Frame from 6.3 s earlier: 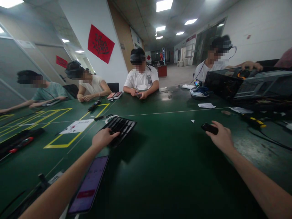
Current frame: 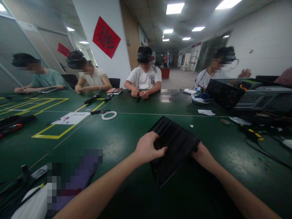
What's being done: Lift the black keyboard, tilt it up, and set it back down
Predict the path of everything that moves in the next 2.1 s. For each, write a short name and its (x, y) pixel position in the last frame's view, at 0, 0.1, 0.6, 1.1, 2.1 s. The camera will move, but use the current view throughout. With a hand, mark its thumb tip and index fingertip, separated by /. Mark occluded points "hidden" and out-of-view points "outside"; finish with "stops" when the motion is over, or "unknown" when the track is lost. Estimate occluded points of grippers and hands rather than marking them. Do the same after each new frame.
black keyboard: (171, 148) (145, 132) (94, 131) (96, 132) (96, 132)
left hand: (164, 149)/(159, 142) (142, 133)/(136, 132) (104, 128)/(92, 136) (79, 140)/(79, 144) (70, 132)/(69, 131)

